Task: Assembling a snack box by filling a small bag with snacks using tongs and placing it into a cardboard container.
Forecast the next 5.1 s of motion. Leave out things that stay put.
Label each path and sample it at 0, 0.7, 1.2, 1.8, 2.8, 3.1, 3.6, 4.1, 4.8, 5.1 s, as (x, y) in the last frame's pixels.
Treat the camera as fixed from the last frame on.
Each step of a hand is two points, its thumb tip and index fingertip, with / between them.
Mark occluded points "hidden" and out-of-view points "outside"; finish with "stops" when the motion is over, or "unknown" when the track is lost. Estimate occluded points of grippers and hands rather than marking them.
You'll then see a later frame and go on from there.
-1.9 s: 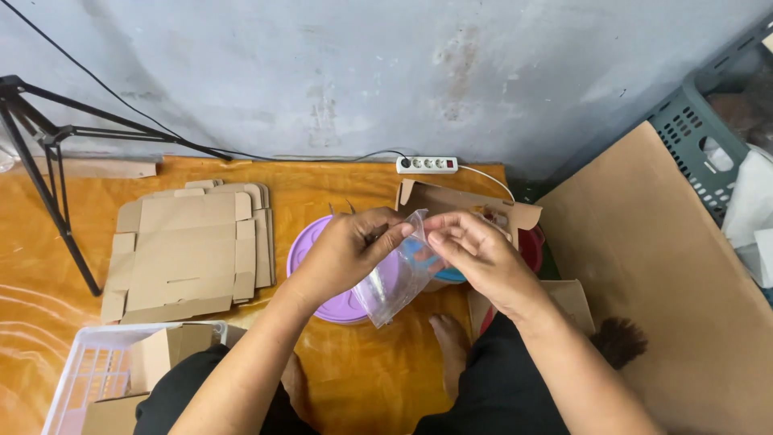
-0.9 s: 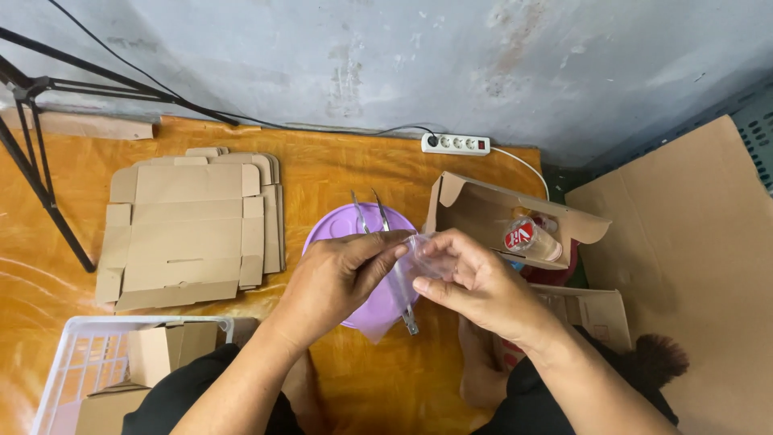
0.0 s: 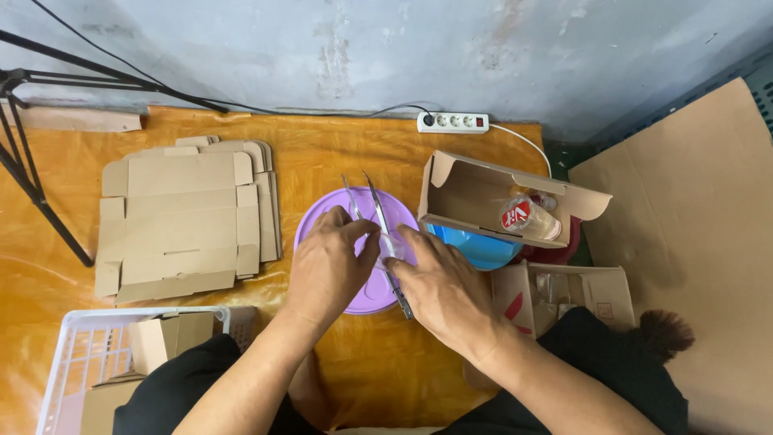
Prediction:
small clear plastic zip bag: (377, 244) (335, 211) hidden hidden (300, 185) (283, 175) (305, 185) (334, 202) (330, 207) (335, 210)
metal tongs: (384, 242) (383, 243) (381, 228) (370, 225) (326, 319) (373, 270) (399, 275) (386, 270) (382, 272) (393, 271)
round purple lid: (358, 250) (361, 249) (360, 251) (346, 258) (323, 336) (293, 344) stops
left hand: (375, 240)/(375, 237) (314, 210)/(314, 211) (310, 220)/(311, 224) (286, 219)/(281, 224) (276, 193)/(284, 184) (255, 184)/(252, 170) (281, 187)/(280, 179) (317, 202)/(312, 191) (310, 203)/(313, 198) (314, 206)/(311, 202)
right hand: (403, 275)/(399, 276) (390, 301)/(413, 261) (401, 278)/(413, 263) (403, 274)/(411, 256) (362, 346)/(362, 323) (412, 308)/(410, 283) (411, 290)/(410, 270) (396, 286)/(396, 272) (391, 286)/(392, 275) (404, 281)/(405, 266)

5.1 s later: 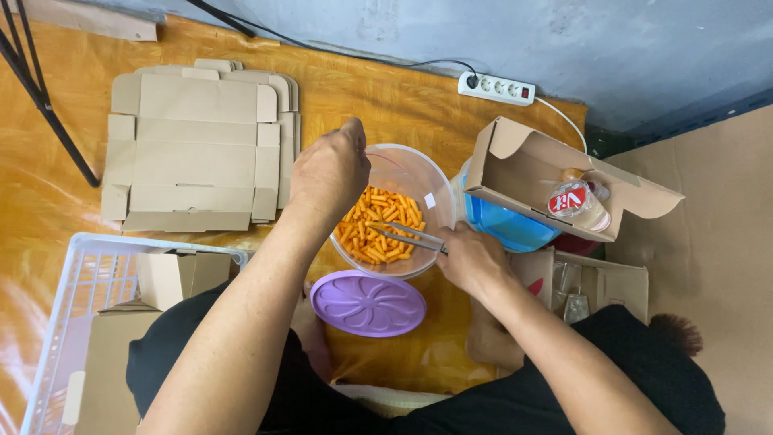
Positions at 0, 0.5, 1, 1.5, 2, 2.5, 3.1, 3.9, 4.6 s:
small clear plastic zip bag: (380, 167) (380, 177) (390, 177) (403, 189) (385, 180) (399, 175) (397, 180) (394, 182) (385, 182)
metal tongs: (417, 238) (478, 240) (523, 214) (485, 230) (500, 229) (427, 244) (408, 236) (410, 234) (505, 249)
left hand: (358, 159)/(357, 153) (344, 158)/(350, 157) (361, 169)/(367, 164) (370, 182)/(384, 177) (359, 170)/(369, 158) (378, 164)/(387, 159) (378, 176)/(387, 167) (375, 176)/(385, 165) (354, 171)/(361, 164)
right hand: (440, 253)/(440, 237) (533, 264)/(526, 245) (598, 258)/(591, 236) (529, 267)/(526, 238) (563, 282)/(559, 238) (450, 266)/(450, 251) (428, 247)/(430, 239) (430, 247)/(432, 238) (572, 282)/(556, 252)

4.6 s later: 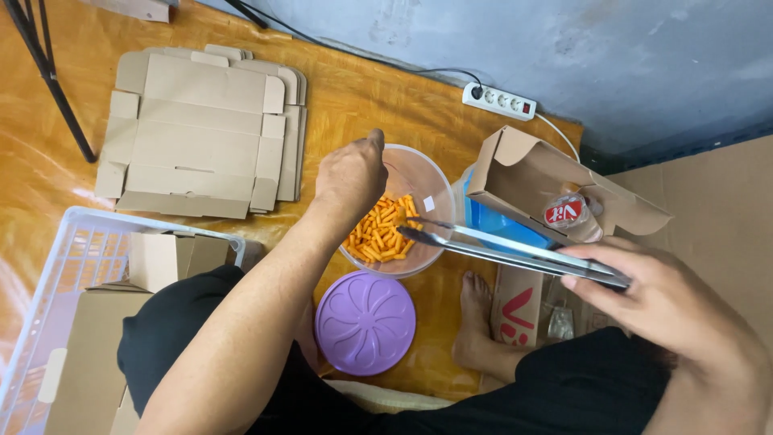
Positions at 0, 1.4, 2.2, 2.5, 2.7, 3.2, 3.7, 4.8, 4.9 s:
metal tongs: (507, 250) (503, 233) (445, 252) (425, 250) (413, 242) (414, 227) (410, 230) (407, 214) (407, 214)
left hand: (363, 166)/(370, 159) (374, 178)/(379, 173) (380, 164)/(376, 155) (383, 167)/(380, 157) (383, 170)/(380, 160) (385, 170)/(381, 156) (382, 167)/(380, 157) stops
right hand: (571, 285)/(556, 256) (563, 275)/(554, 242) (467, 275)/(468, 253) (462, 251)/(454, 248) (440, 246)/(435, 247) (440, 242)/(438, 236) (432, 248)/(431, 239) (432, 224)/(425, 223) (429, 225)/(423, 220)

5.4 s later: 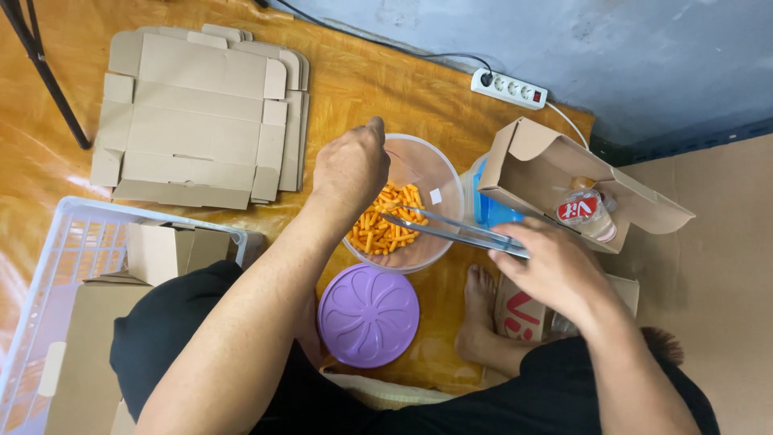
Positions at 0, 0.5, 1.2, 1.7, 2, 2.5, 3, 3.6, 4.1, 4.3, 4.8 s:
small clear plastic zip bag: (396, 166) (406, 177) (402, 184) (403, 184) (409, 185) (406, 184) (405, 166) (407, 169) (406, 172) (406, 172) (397, 167)
metal tongs: (459, 231) (535, 226) (517, 225) (514, 223) (515, 221) (516, 224) (461, 238) (409, 220) (412, 213) (412, 213) (425, 215)
pinch of orange snack sticks: hidden (434, 168) (416, 174) (413, 176) (419, 175) hidden hidden hidden hidden hidden hidden
left hand: (375, 159)/(372, 145) (377, 158)/(381, 158) (380, 166)/(382, 161) (390, 164)/(386, 158) (398, 165)/(397, 162) (388, 170)/(392, 164) (389, 148)/(387, 146) (390, 157)/(388, 152) (389, 159)/(387, 157) (388, 159)/(386, 158) (379, 152)/(378, 151)
right hand: (498, 250)/(492, 231) (599, 268)/(590, 244) (569, 270)/(565, 235) (567, 267)/(561, 232) (564, 268)/(558, 231) (570, 273)/(565, 231) (490, 274)/(488, 243) (440, 232)/(432, 230) (431, 230)/(427, 213) (431, 228)/(426, 215) (444, 234)/(445, 216)

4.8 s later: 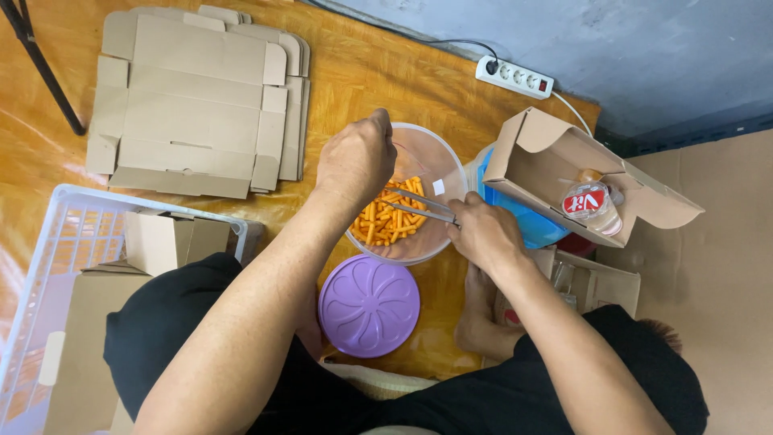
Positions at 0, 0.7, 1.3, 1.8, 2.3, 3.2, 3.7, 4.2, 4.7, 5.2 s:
small clear plastic zip bag: (402, 158) (399, 162) (409, 171) (392, 147) (407, 153) (408, 156) (408, 159) (403, 157) (403, 162) (411, 175)
metal tongs: (429, 208) (538, 240) (535, 222) (541, 237) (434, 214) (418, 205) (416, 204) (436, 211) (534, 237) (527, 227)
left hand: (384, 142)/(382, 141) (376, 142)/(379, 141) (397, 155)/(394, 151) (362, 127)/(367, 123) (390, 134)/(387, 134) (390, 145)/(387, 142) (391, 146)/(388, 143) (389, 142)/(383, 140) (379, 146)/(382, 145) (386, 158)/(393, 158)
right hand: (449, 227)/(450, 208) (602, 291)/(590, 247) (598, 279)/(588, 229) (604, 286)/(606, 249) (470, 234)/(457, 221) (456, 223)/(445, 215) (451, 225)/(440, 215) (463, 241)/(467, 223) (596, 278)/(584, 249) (577, 276)/(571, 242)

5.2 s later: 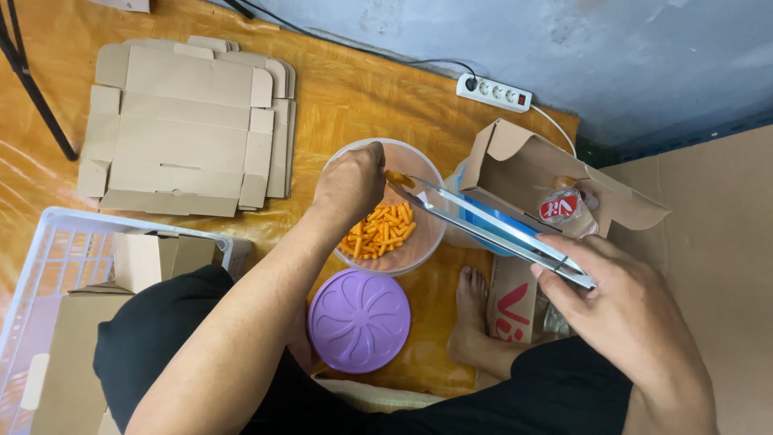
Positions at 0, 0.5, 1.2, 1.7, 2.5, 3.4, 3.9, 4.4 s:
small clear plastic zip bag: (390, 186) (390, 193) (378, 168) (378, 168) (378, 169) (372, 171) (383, 182) (386, 183)
metal tongs: (495, 230) (482, 229) (442, 226) (398, 218) (392, 217) (434, 234) (511, 219) (482, 187)
pinch of orange snack sticks: hidden hidden hidden hidden hidden hidden (398, 161) (388, 125)
left hand: (366, 171)/(373, 171) (357, 180)/(371, 177) (360, 154)/(356, 149) (362, 156)/(358, 151) (361, 159)/(359, 155) (354, 152)/(351, 151) (360, 153)/(360, 158) (368, 157)/(370, 160)
right hand: (543, 274)/(537, 242) (525, 273)/(522, 239) (471, 261)/(478, 237) (411, 237)/(424, 224) (399, 237)/(408, 221) (479, 254)/(478, 239) (575, 262)/(567, 237) (557, 247)/(555, 217)

